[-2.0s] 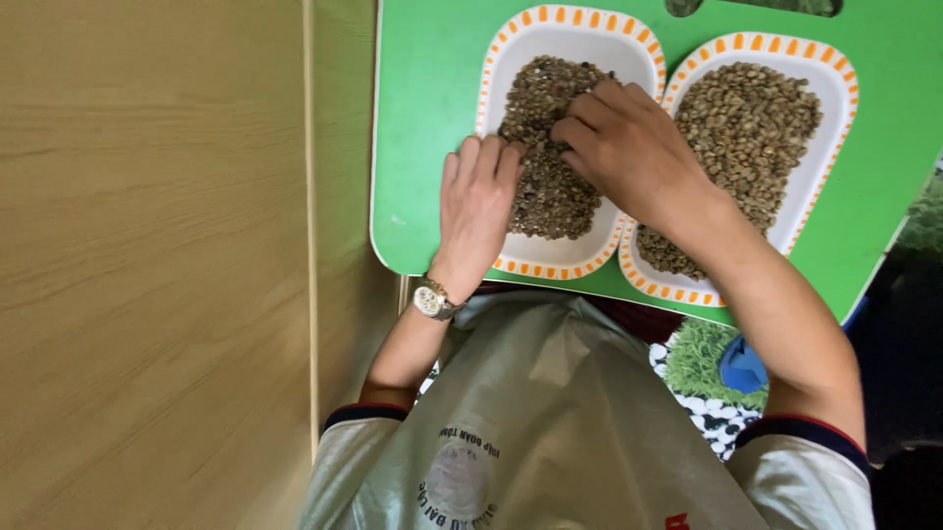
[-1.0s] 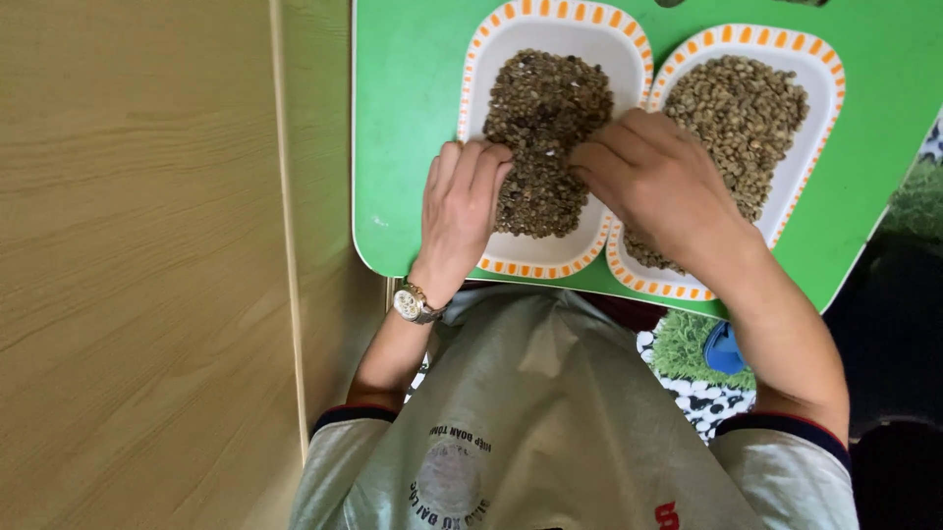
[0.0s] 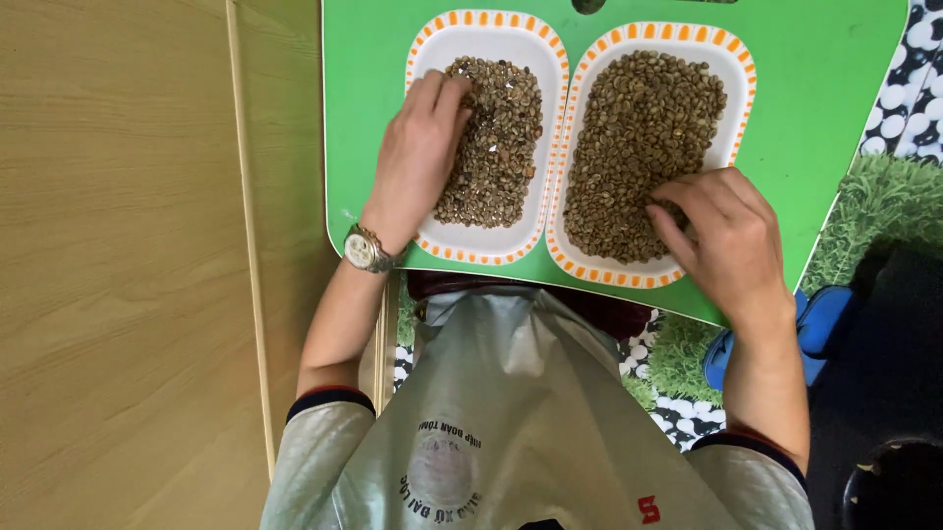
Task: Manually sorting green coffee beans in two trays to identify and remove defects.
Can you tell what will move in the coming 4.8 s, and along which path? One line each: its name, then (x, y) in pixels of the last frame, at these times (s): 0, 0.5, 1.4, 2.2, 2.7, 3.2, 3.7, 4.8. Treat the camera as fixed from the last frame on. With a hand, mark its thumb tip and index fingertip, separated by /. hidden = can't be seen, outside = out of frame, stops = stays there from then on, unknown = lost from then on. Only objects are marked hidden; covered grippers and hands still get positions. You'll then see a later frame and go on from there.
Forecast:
green coffee bean: hidden hidden hidden hidden hidden (734, 158) (682, 145) (647, 104)
left hand: (463, 108)/(466, 84) (465, 111)/(477, 90) (485, 106)/(491, 96) (503, 90)/(500, 90) (654, 137)/(657, 140) (731, 160)/(735, 146) (674, 151)/(681, 141) (631, 113)/(636, 88)
right hand: (657, 210)/(661, 192) (654, 210)/(654, 195) (652, 204)/(655, 195) (665, 199)/(674, 190) (684, 187)/(698, 164) (711, 162)/(748, 152) (662, 157)/(688, 152) (640, 114)/(662, 119)

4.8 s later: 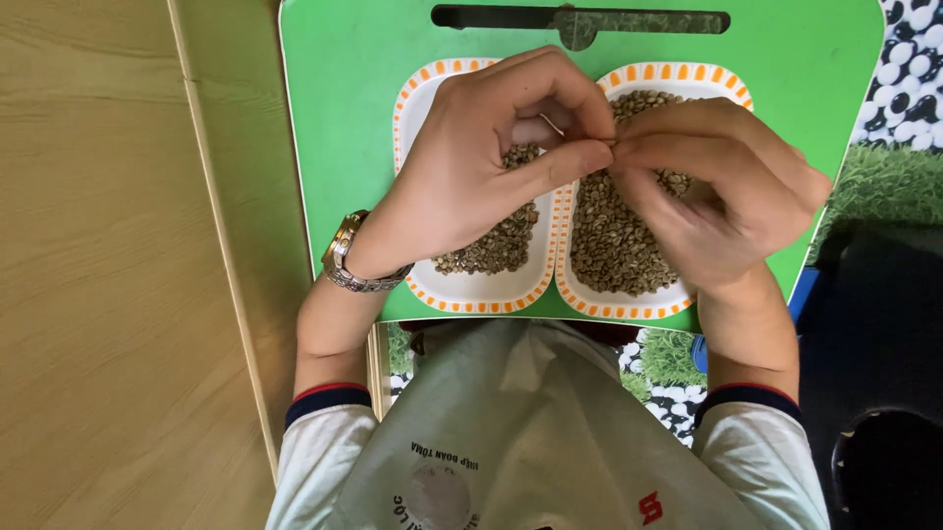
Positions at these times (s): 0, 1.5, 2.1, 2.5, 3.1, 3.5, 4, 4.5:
green coffee bean: (611, 143) (627, 110) (524, 66) (640, 170) (732, 233) (734, 243) (738, 237) (749, 237)
left hand: (595, 159)/(598, 134) (589, 128)/(607, 90) (521, 83)/(521, 43) (604, 176)/(635, 154) (690, 231)/(722, 217) (695, 249)/(729, 235) (699, 245)/(735, 227) (701, 247)/(743, 229)
right hand: (607, 145)/(630, 155) (661, 152)/(681, 135) (593, 144)/(604, 116) (625, 201)/(667, 164) (743, 257)/(757, 237) (731, 263)/(762, 240) (733, 251)/(764, 225) (747, 257)/(778, 230)

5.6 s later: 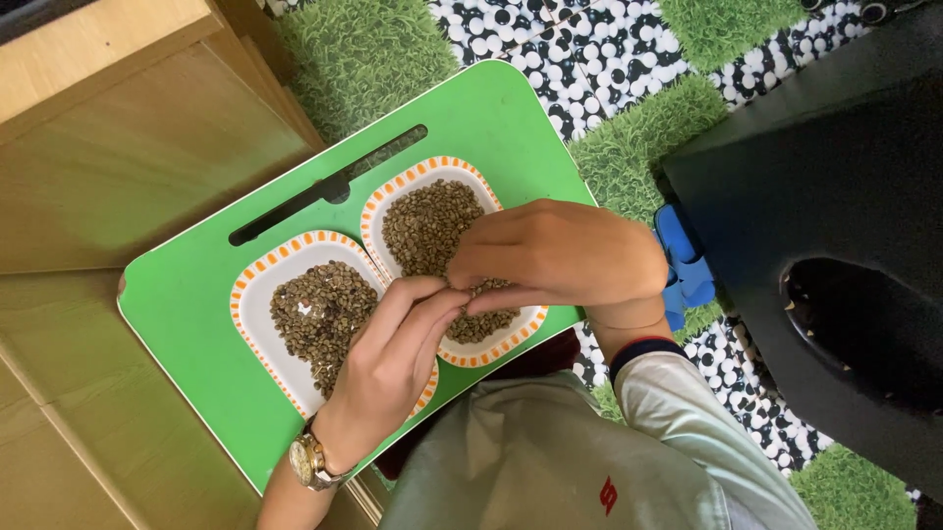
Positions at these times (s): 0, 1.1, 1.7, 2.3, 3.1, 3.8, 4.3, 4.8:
left hand: (453, 316)/(461, 293) (457, 314)/(464, 289) (458, 315)/(463, 292) (455, 312)/(462, 291) (455, 316)/(462, 291) (458, 314)/(463, 291) (450, 319)/(458, 296) (386, 336)/(377, 313)
right hand: (469, 311)/(463, 282) (468, 296)/(455, 277) (468, 299)/(453, 277) (468, 297)/(455, 277) (465, 300)/(452, 280) (468, 299)/(453, 277) (464, 303)/(448, 280) (412, 328)/(386, 295)

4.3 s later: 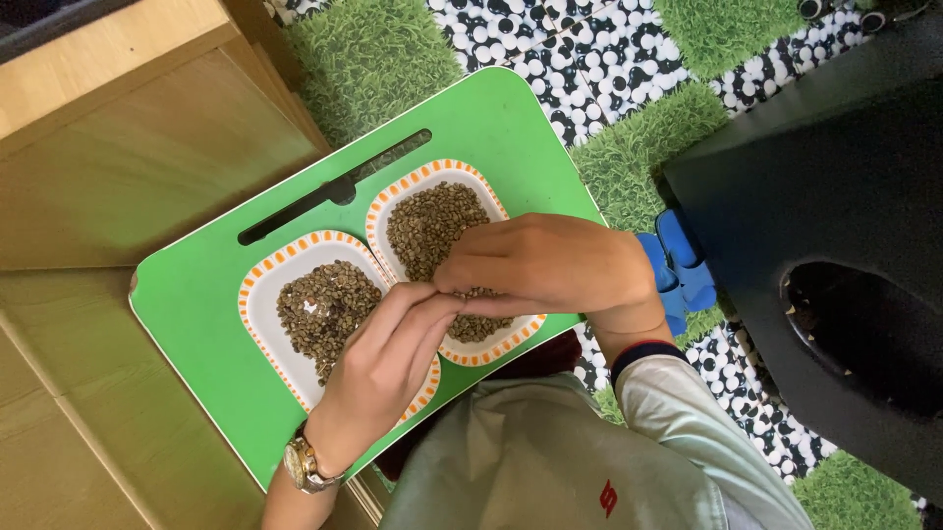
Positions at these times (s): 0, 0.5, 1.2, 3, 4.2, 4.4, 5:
left hand: (449, 324)/(457, 301) (386, 341)/(377, 318) (342, 386)/(309, 359) (342, 354)/(326, 334) (343, 354)/(323, 339) (340, 356)/(321, 341) (327, 395)/(318, 382)
right hand: (462, 308)/(446, 285) (412, 333)/(387, 301) (390, 350)/(344, 304) unknown

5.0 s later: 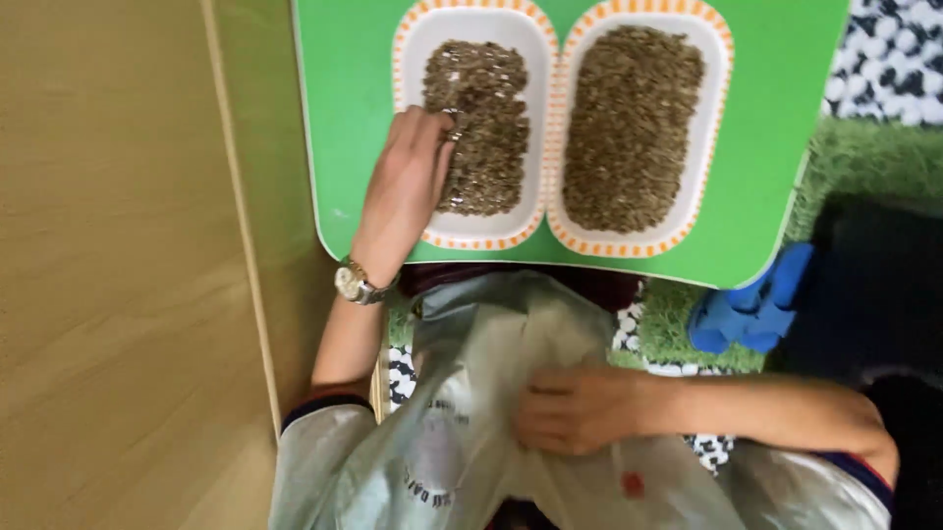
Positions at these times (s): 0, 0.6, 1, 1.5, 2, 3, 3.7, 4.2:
left hand: (447, 149)/(449, 127) (454, 161)/(457, 139) (457, 158)/(461, 144) (441, 142)/(455, 130) (459, 136)/(460, 124) (521, 143)/(526, 142) (619, 174)/(626, 171) (606, 173)/(636, 160)
right hand: (551, 391)/(545, 393) (535, 416)/(521, 418) (543, 365)/(518, 358) (467, 137)/(484, 122) (471, 142)/(482, 127) (572, 167)/(584, 164) (609, 164)/(622, 164) (633, 168)/(641, 162)

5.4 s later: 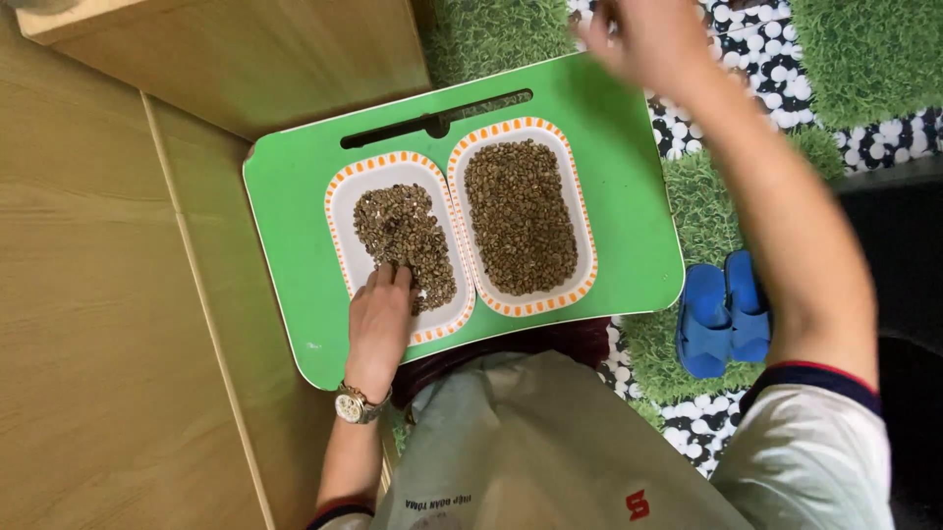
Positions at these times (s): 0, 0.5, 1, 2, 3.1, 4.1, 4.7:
left hand: (411, 298)/(403, 285) (410, 291)/(406, 288) (415, 280)/(412, 274) (503, 261)/(495, 252) (424, 310)/(401, 297) (418, 312)/(410, 303) (415, 308)/(413, 300)

